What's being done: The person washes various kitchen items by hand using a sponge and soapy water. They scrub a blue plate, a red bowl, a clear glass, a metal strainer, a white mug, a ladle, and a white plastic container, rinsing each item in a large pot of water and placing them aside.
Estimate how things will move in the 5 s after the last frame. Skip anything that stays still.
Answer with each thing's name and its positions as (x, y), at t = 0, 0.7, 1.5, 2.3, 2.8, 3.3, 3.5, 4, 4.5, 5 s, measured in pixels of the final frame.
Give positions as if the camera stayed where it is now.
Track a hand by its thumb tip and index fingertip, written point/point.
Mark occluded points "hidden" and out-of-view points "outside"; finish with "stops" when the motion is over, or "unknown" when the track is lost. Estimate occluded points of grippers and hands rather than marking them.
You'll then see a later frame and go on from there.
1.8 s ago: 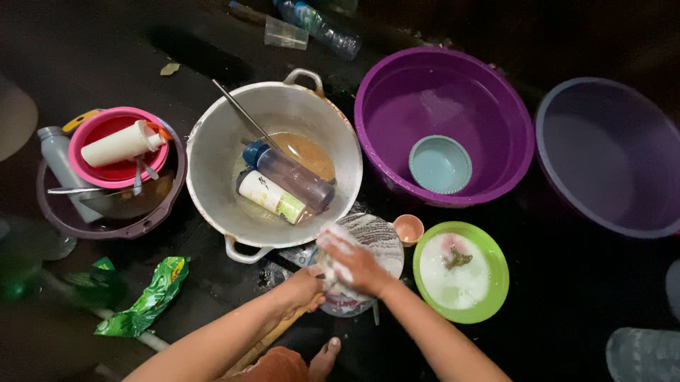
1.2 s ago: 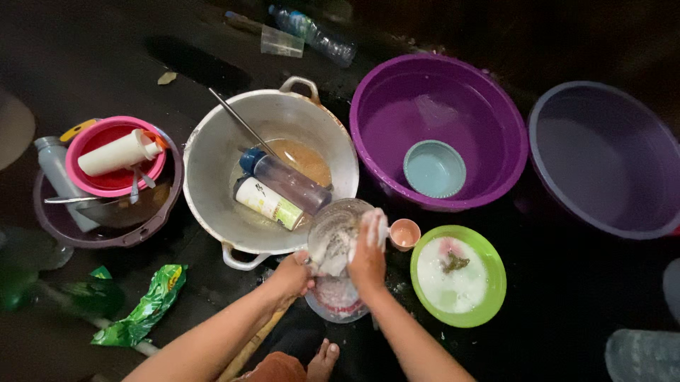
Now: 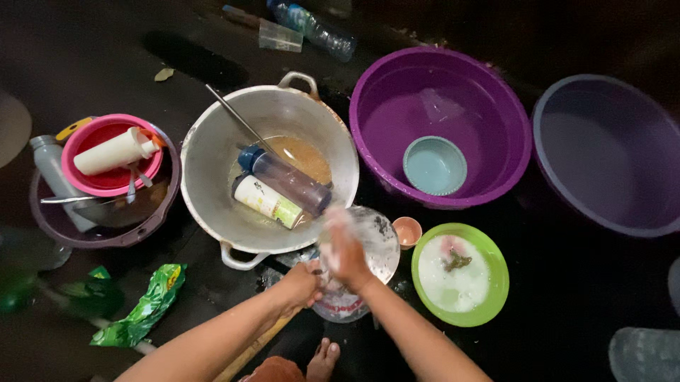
metal strainer with wooden handle: (348, 260) (325, 208) (279, 164) (265, 172) (412, 194) (641, 318) (585, 301) (560, 295) stops
soapy olive-green scrubbing sponge: (336, 228) (347, 224) (313, 201) (322, 245) (382, 282) (496, 360) (488, 357) (507, 345) (460, 293) (451, 294)
white and green printed tumbler: (268, 202) (268, 202) (268, 202) (268, 202) (268, 202) (268, 202) (268, 202) (259, 199) (245, 192) (303, 217)
dark round tumbler lid: (238, 186) (238, 186) (238, 186) (238, 186) (238, 186) (238, 186) (238, 186) (232, 185) (234, 165) (326, 203)
left hand: (324, 281)/(333, 274) (312, 230)/(316, 222) (296, 182)/(308, 183) (274, 181)/(293, 173) (386, 220)/(382, 201) (352, 242)/(353, 228) (325, 234)/(324, 222) (277, 197)/(230, 192) (269, 196)/(215, 180) (304, 235)/(295, 196)
right hand: (330, 241)/(329, 222) (336, 232)/(346, 212) (314, 188)/(318, 179) (311, 242)/(316, 225) (372, 275)/(381, 268) (509, 335)/(507, 340) (500, 334)/(495, 337) (513, 328)/(513, 340) (457, 287)/(476, 285) (383, 241)/(391, 227)

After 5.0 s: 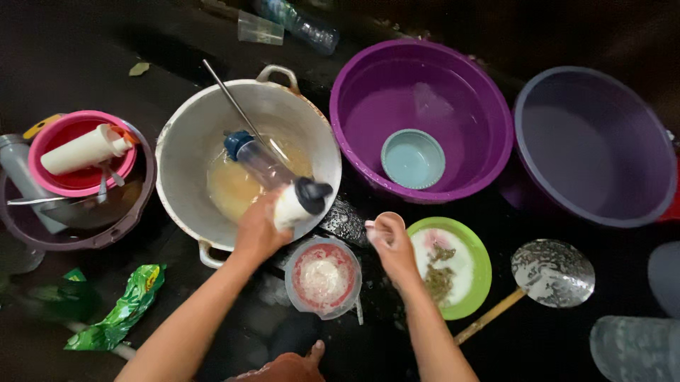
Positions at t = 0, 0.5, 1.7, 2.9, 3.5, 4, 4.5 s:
soapy olive-green scrubbing sponge: (438, 282) (438, 282) (438, 282) (462, 276) (418, 262) hidden hidden
white and green printed tumbler: (289, 207) (310, 260) (322, 247) (357, 236) (373, 258) (350, 271) (341, 266)
dark round tumbler lid: (312, 194) (337, 262) (390, 252) (390, 301) (390, 301) hidden hidden
left hand: (291, 229)/(282, 188) (301, 280)/(321, 239) (308, 262)/(328, 220) (330, 259)/(335, 210) (346, 270)/(359, 234) (333, 269)/(358, 253) (341, 278)/(365, 264)
right hand: (371, 232)/(379, 218) (335, 252)/(332, 249) (377, 254)/(390, 248) (471, 257)/(460, 254) (436, 245)/(426, 243) (349, 276)/(339, 269) (325, 258)/(318, 254)

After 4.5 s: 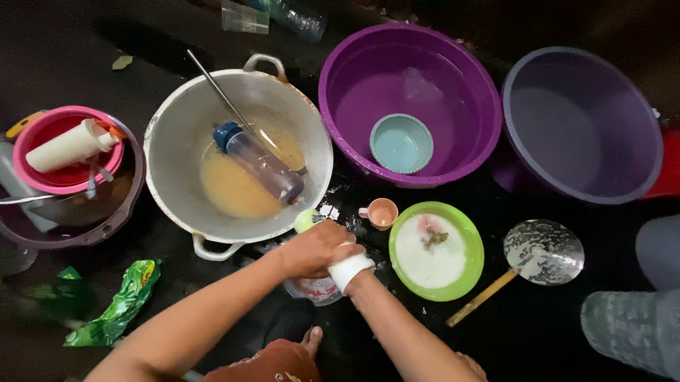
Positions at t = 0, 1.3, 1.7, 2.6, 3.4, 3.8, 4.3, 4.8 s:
soapy olive-green scrubbing sponge: hidden (355, 221) (340, 227) (355, 201) (347, 206) (339, 226) (370, 267) (427, 251)
white and green printed tumbler: (331, 249) (325, 240) (321, 249) (329, 235) (328, 231) (299, 210) (336, 231) (326, 243)
left hand: (336, 266)/(359, 250) (327, 216)/(328, 195) (322, 218)/(338, 228) (335, 227)/(344, 213) (327, 210)/(330, 208) (301, 200)/(295, 194) (337, 259)/(324, 204) (317, 221)/(309, 199)
right hand: (320, 248)/(313, 244) (346, 234)/(348, 204) (319, 226)/(324, 217) (346, 183)/(350, 178) (349, 183)/(346, 177) (344, 217)/(339, 208) (367, 239)/(351, 243) (446, 235)/(423, 232)

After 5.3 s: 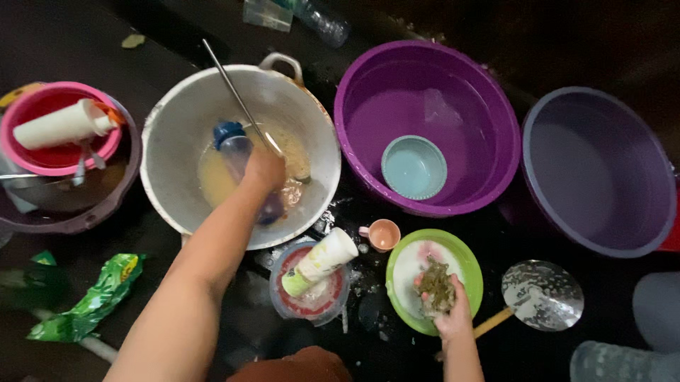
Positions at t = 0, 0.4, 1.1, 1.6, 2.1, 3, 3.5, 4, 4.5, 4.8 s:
soapy olive-green scrubbing sponge: (436, 288) (444, 286) (439, 291) (436, 293) (400, 267) (332, 237) (340, 228) (356, 230) (349, 247) (376, 256)
long metal spatula: (250, 117) (234, 128) (233, 141) (200, 175) (245, 250) (249, 277) (252, 294) (261, 294) (271, 287) (282, 252)
left hand: (281, 172)/(275, 166) (259, 176)/(255, 160) (251, 181)/(247, 165) (237, 195)/(232, 190) (287, 232)/(287, 222) (310, 257)/(314, 246) (317, 262)/(320, 248) (318, 262)/(321, 247) (317, 262)/(318, 241) (302, 248)/(299, 245)
right hand: (455, 275)/(437, 270) (466, 274)/(446, 267) (459, 279)/(446, 276) (452, 281)/(437, 278) (408, 256)/(407, 239) (324, 230)/(330, 207) (338, 216)/(343, 200) (365, 211)/(359, 209) (358, 226)/(361, 221) (393, 226)/(389, 229)

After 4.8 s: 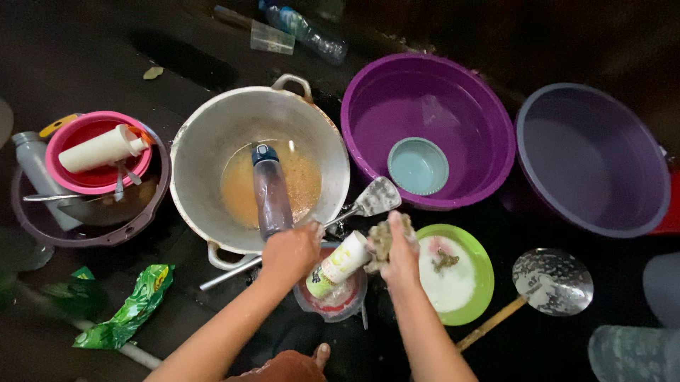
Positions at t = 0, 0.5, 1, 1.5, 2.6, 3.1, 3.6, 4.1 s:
soapy olive-green scrubbing sponge: (385, 242) (392, 222) (411, 222) (399, 226) (412, 232) (456, 234) (373, 251) (381, 331)
long metal spatula: (303, 236) (315, 254) (314, 254) (372, 241) (431, 210) (427, 233) (364, 192) (379, 268)
left hand: (317, 238)/(313, 236) (333, 251)/(325, 256) (331, 249)/(325, 252) (347, 259)/(351, 243) (356, 268)/(353, 279) (354, 287)/(354, 294) (347, 283)/(352, 280) (272, 216)/(248, 199)
right hand: (398, 213)/(395, 217) (385, 209)/(384, 208) (414, 221)/(416, 206) (418, 204)/(404, 211) (418, 207)/(407, 216) (490, 223)/(467, 223) (363, 257)/(370, 235) (375, 327)/(382, 314)

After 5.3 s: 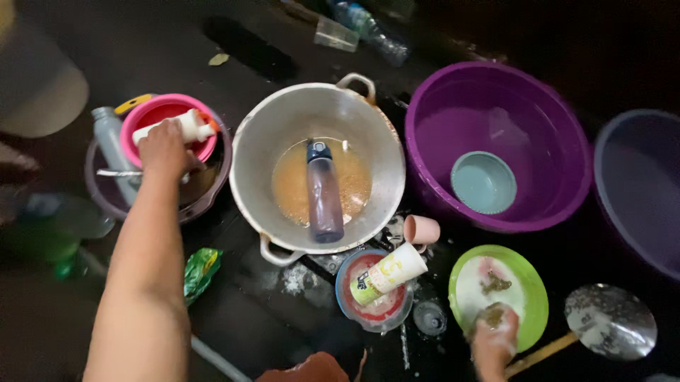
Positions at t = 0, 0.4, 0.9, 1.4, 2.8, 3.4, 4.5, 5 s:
soapy olive-green scrubbing sponge: (491, 318) (492, 320) (484, 327) (484, 327) (484, 327) (484, 327) (510, 313) (509, 314)
white plastic bottle: (167, 131) (169, 134) (322, 206) (369, 265) (388, 290) (402, 299) (413, 275) (410, 275)
white bottle lid with orange tab: (205, 126) (205, 128) (364, 208) (399, 276) (412, 299) (419, 322) (440, 359) (440, 359)
left hand: (191, 158)/(174, 124) (195, 147)/(175, 107) (330, 225)/(337, 188) (359, 281)/(380, 246) (365, 299)/(398, 266) (367, 301)/(400, 276) (385, 276)/(398, 248) (383, 280)/(395, 246)
right hand: (479, 318)/(500, 306) (483, 316)/(508, 309) (391, 261)/(409, 231) (370, 284)/(389, 244) (385, 307)/(404, 265) (400, 337)/(417, 294) (530, 310)/(521, 308) (505, 301)/(506, 287)

